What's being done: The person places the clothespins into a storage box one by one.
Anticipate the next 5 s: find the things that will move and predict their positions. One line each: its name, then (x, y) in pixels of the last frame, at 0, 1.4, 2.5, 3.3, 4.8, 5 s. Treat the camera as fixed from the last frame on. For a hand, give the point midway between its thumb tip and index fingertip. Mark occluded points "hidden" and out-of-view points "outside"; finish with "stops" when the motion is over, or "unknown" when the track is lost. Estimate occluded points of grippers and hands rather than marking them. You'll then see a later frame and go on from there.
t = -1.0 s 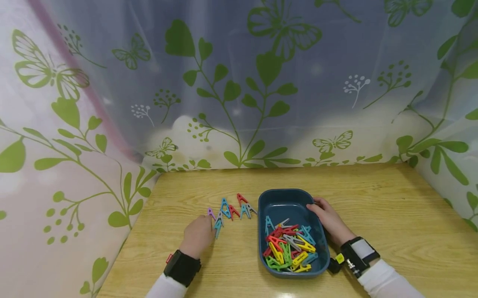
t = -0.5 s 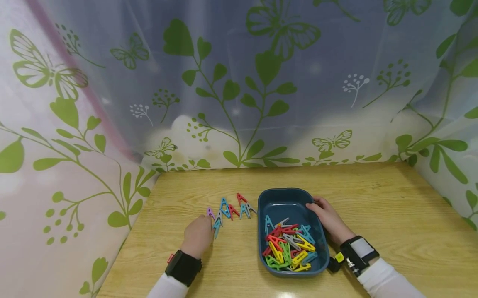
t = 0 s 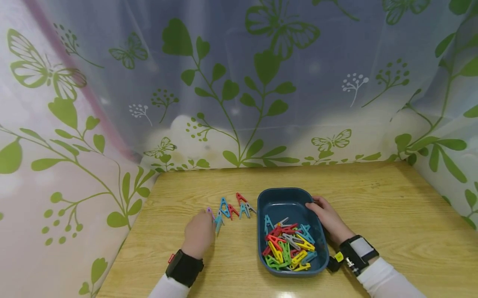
light blue clothespin: (218, 222) (273, 228) (274, 232) (271, 229) (267, 229) (267, 229)
left hand: (214, 219) (265, 226) (266, 229) (266, 228) (217, 207) (214, 211)

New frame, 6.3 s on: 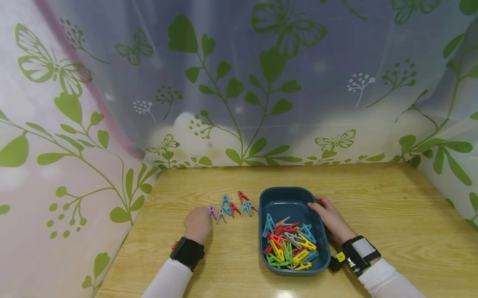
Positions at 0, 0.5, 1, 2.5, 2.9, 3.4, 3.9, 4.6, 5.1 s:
purple clothespin: (212, 212) (217, 204) (246, 203) (280, 228) (280, 228) (283, 228) stops
left hand: (209, 215) (214, 209) (239, 208) (270, 230) (272, 232) (273, 232) (267, 224) (229, 209) (221, 213)

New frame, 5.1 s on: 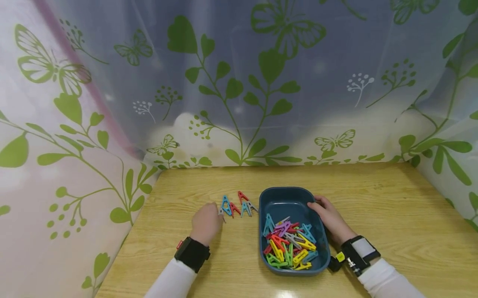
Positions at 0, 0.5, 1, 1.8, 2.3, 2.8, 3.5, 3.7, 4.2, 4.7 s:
gray clothespin: (222, 216) (222, 215) (221, 215) (234, 209) (264, 216) (280, 231) stops
left hand: (221, 213) (219, 217) (216, 217) (231, 213) (256, 218) (270, 229) (270, 232) stops

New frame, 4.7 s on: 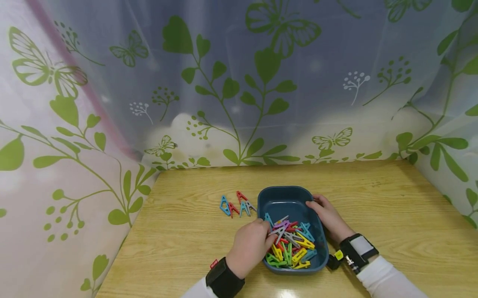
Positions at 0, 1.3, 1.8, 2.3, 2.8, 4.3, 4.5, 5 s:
blue clothespin: (226, 209) (226, 209) (226, 209) (226, 209) (226, 209) (226, 205) (230, 202) (256, 207)
left hand: (271, 233) (241, 207) (222, 203) (219, 209) (220, 203) (221, 201) (225, 199) (251, 206)

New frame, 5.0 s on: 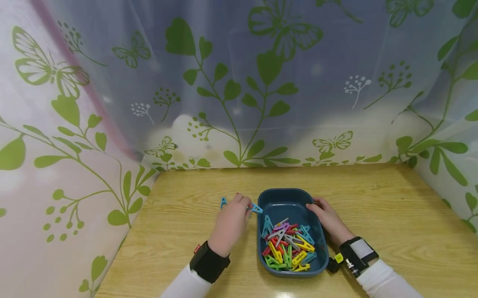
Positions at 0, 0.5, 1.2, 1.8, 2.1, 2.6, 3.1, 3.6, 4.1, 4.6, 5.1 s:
blue clothespin: (256, 209) (277, 232) (281, 236) (283, 239) (286, 242) (292, 245) stops
blue clothespin: (223, 203) (223, 203) (223, 203) (223, 203) (223, 203) (223, 203) (223, 203) (223, 203) (224, 202) (223, 202) (231, 189)
left hand: (252, 208) (270, 229) (273, 233) (277, 235) (279, 237) (267, 223) (235, 196) (222, 202) (221, 205) (219, 204) (226, 193)

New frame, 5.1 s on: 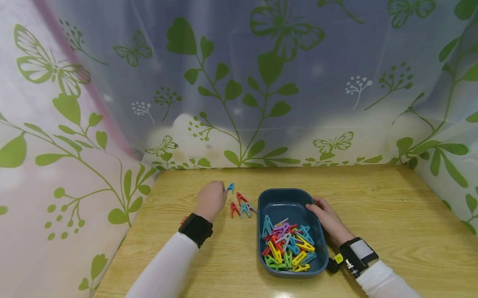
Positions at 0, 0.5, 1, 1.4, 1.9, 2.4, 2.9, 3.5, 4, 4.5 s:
blue clothespin: (231, 189) (265, 203) (271, 217) (270, 224) stops
left hand: (226, 193) (255, 202) (265, 211) (265, 214) (265, 215) (252, 197) (236, 195) (232, 208) (231, 211) (231, 207)

